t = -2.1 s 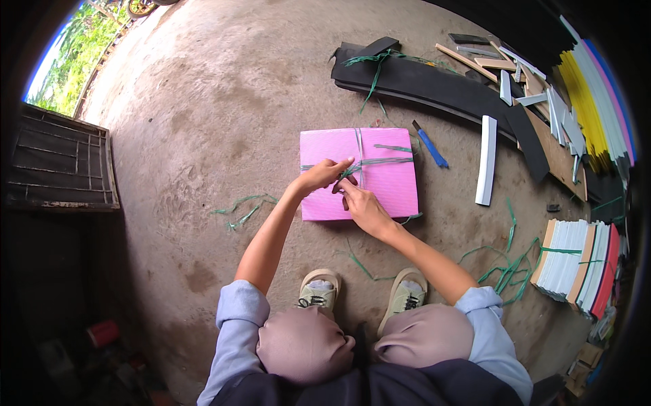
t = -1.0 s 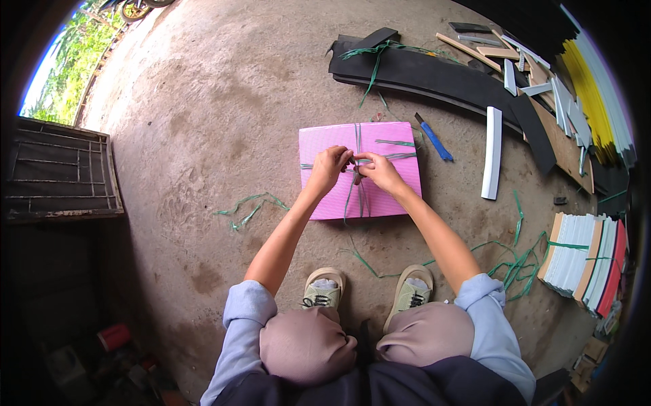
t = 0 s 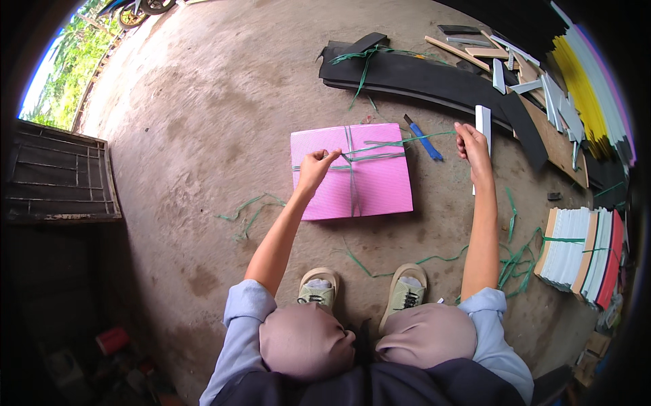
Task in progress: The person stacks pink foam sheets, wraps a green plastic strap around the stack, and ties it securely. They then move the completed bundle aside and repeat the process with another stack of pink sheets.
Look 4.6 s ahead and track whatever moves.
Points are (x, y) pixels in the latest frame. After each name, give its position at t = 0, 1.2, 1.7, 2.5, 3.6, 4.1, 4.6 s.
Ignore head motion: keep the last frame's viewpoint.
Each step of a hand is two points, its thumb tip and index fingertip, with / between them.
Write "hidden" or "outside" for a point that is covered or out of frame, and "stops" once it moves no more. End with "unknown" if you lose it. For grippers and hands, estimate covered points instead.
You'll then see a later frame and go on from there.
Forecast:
left hand: (339, 151)/(325, 168) (324, 134)/(325, 145) (339, 130)/(334, 139) (337, 140)/(333, 144) (341, 172)/(343, 179) (348, 167)/(341, 162) (345, 163)/(346, 161)
right hand: (457, 127)/(460, 140) (370, 167)/(374, 162) (376, 185)/(369, 177) (375, 196)/(378, 191) (349, 170)/(348, 164) (354, 165)/(355, 160) (353, 164)/(356, 151)

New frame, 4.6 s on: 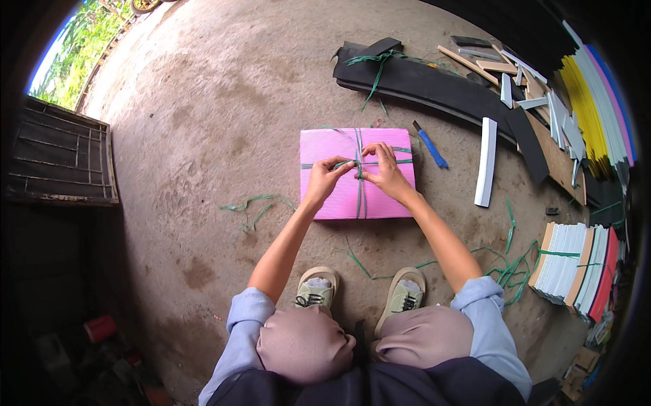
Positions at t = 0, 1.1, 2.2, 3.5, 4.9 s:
blue utility knife: (431, 146) (431, 146) (431, 146) (386, 158) (358, 199)
left hand: (352, 164)/(352, 162) (320, 166)/(319, 170) (354, 154)/(348, 154) (343, 197)/(335, 192) (339, 190)/(336, 199)
right hand: (360, 166)/(364, 152) (408, 172)/(408, 173) (379, 176)/(381, 181) (387, 175)/(395, 160) (360, 206)/(368, 206)

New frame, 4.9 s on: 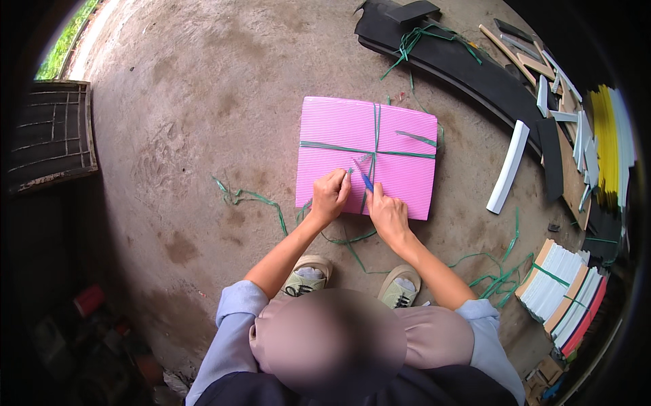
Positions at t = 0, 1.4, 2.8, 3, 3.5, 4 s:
pink foam sheet stack: (367, 156) (367, 156) (457, 193) (455, 227) (467, 240) (477, 233)
green plastic binding strap: (373, 153) (404, 164) (464, 189) (462, 217) (461, 230) (471, 222)
blue utility knife: (366, 180) (472, 201) hidden hidden hidden hidden
green strap offcuts: (275, 208) (569, 137) hidden (497, 150) stops
left hand: (348, 173)/(342, 183) (442, 129)/(442, 116) (460, 205)/(465, 181) (456, 227)/(461, 210) (460, 242)/(465, 230) (472, 234)/(474, 223)
right hand: (369, 192)/(378, 194) (596, 135)/(586, 137) (473, 248)/(498, 243) (471, 263)/(487, 248) (498, 269)/(506, 280) (493, 282)/(503, 275)

